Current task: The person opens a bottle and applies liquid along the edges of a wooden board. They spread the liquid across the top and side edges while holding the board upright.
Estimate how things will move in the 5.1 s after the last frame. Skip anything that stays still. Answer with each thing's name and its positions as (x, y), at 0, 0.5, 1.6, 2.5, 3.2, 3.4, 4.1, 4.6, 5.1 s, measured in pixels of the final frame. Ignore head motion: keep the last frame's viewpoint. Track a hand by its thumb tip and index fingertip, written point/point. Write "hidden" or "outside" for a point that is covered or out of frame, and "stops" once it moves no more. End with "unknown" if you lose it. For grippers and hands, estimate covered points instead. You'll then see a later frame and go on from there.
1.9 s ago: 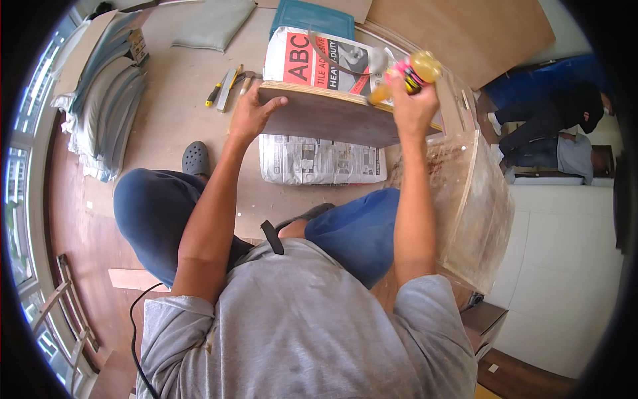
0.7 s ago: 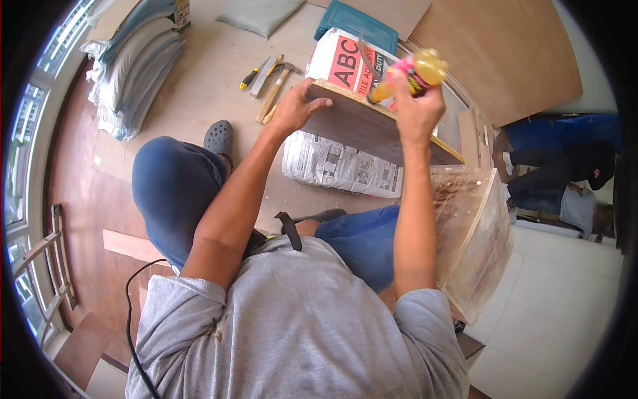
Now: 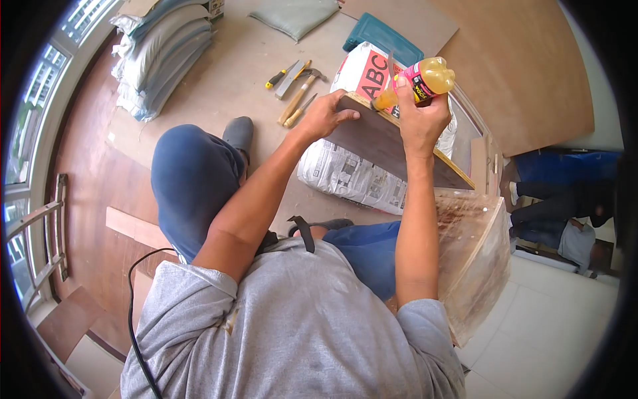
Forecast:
plastic bottle of yellow glue with pink label: (415, 84) (399, 71) (406, 78) (433, 99) (437, 105) (393, 66) (380, 58) (396, 67) (395, 65)
right hand: (397, 73)/(415, 67) (382, 64)/(400, 59) (394, 70)/(410, 62) (423, 84)/(437, 80) (426, 90)/(439, 85) (378, 60)/(395, 53) (365, 54)/(384, 46) (383, 60)/(401, 56) (379, 58)/(397, 53)

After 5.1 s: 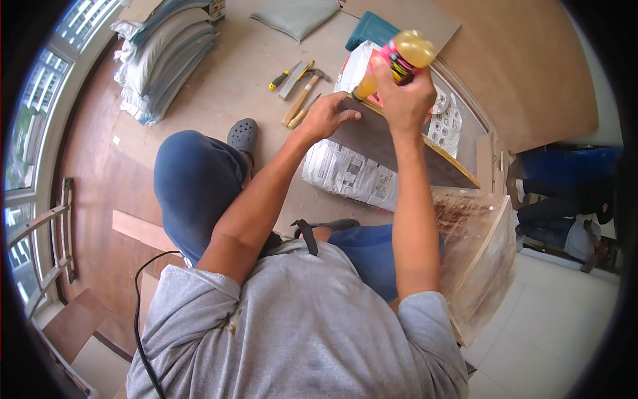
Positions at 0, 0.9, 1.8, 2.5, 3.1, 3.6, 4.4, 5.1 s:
plastic bottle of yellow glue with pink label: (396, 64) (460, 126) (449, 115) (473, 137) (485, 153) (488, 161) (471, 137) (473, 138)
dark brown plywood board: (391, 143) (397, 143) (397, 143) (398, 145) (402, 144) (402, 146) (403, 147) (397, 143)
right hand: (380, 57)/(397, 52) (453, 112)/(467, 110) (446, 108)/(459, 105) (470, 122)/(481, 122) (480, 134)/(490, 133) (485, 145)/(494, 145) (468, 127)/(479, 126) (465, 121)/(477, 121)

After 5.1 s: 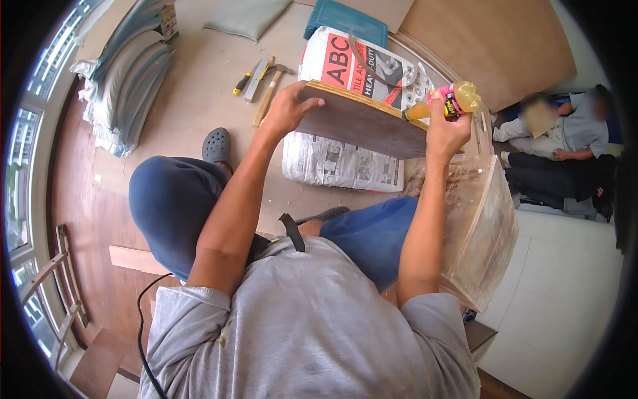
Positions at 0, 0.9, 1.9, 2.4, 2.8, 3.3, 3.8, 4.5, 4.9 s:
plastic bottle of yellow glue with pink label: (444, 103) (397, 76) (434, 92) (455, 109) (474, 128) (479, 133) (491, 144) (493, 163) (488, 163)
dark brown plywood board: (367, 123) (365, 121) (383, 133) (368, 129) (378, 131) (378, 134) (387, 137) (386, 131) (384, 128)
right hand: (431, 87)/(445, 84) (384, 70)/(403, 62) (427, 88)/(443, 85) (448, 101)/(460, 100) (477, 120)/(485, 122) (478, 124)/(488, 126) (488, 134)/(498, 138) (511, 175)/(502, 164) (505, 174)/(498, 162)

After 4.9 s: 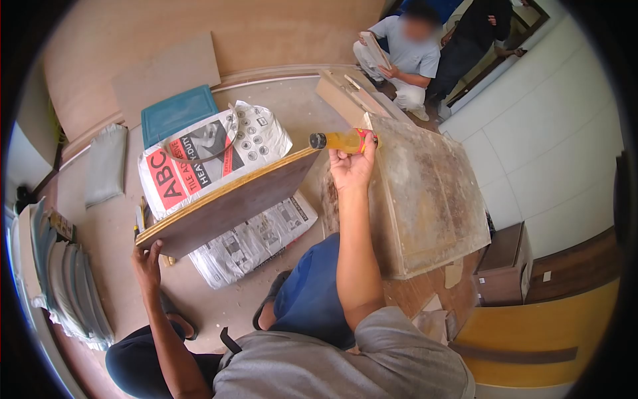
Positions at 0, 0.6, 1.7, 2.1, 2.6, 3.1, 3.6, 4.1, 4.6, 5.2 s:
plastic bottle of yellow glue with pink label: (345, 141) (338, 138) (322, 136) (321, 135) (327, 136) (314, 139) (315, 138) (315, 141) (305, 136) (315, 151)
dark brown plywood board: (233, 202) (234, 204) (230, 209) (227, 208) (228, 208) (218, 209) (213, 203) (216, 210) (216, 201) (211, 203)
left hand: (158, 237)/(151, 231) (158, 240)/(152, 231) (156, 242)/(151, 234) (157, 242)/(153, 235) (154, 240)/(149, 235) (153, 234)/(149, 229) (155, 228)/(148, 224) (154, 230)/(149, 224) (155, 228)/(144, 223) (146, 226)/(144, 223)
right hand: (373, 132)/(356, 129) (367, 127)/(351, 129) (352, 121)/(333, 121) (351, 121)/(333, 120) (359, 121)/(339, 123) (343, 127)/(320, 130) (342, 129)/(322, 128) (345, 128)/(325, 127) (332, 125)/(311, 126) (347, 137)/(318, 136)

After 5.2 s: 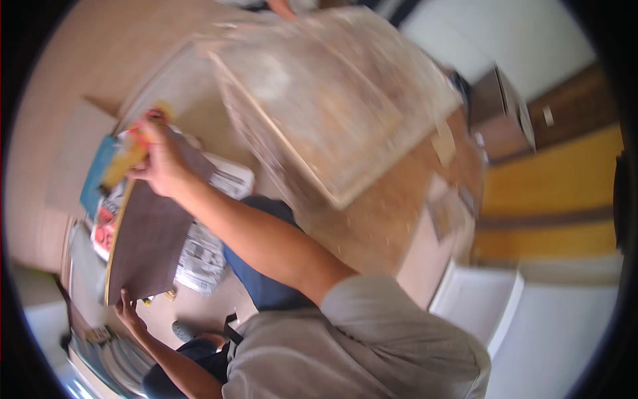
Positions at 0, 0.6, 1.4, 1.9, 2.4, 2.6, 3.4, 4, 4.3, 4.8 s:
plastic bottle of yellow glue with pink label: (134, 150) (138, 143) (154, 104) (145, 104) (144, 148) (141, 156) (137, 34) (130, 132) hidden hidden
left hand: (119, 287)/(122, 285) (131, 291)/(126, 288) outside unknown
right hand: (145, 114)/(134, 133) (146, 110)/(140, 123) (166, 90)/(157, 93) (152, 92)/(141, 96) (153, 113)/(143, 125) (150, 123)/(139, 138) (161, 9)/(130, 31) (140, 95)/(123, 113) unknown

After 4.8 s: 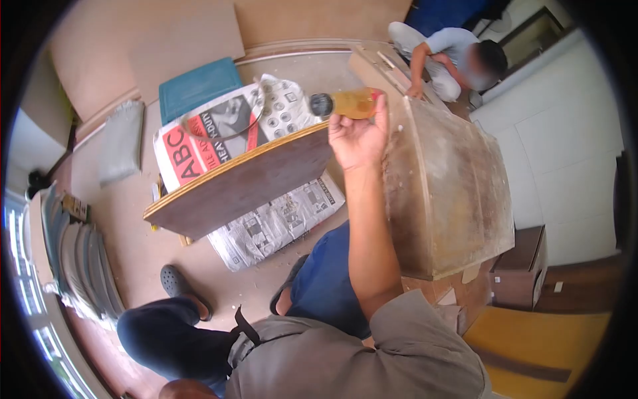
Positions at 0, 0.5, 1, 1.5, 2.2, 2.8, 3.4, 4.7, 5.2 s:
plastic bottle of yellow glue with pink label: hidden hidden (378, 102) (374, 102) (354, 115) (390, 119) (381, 107) (371, 102) (355, 97)

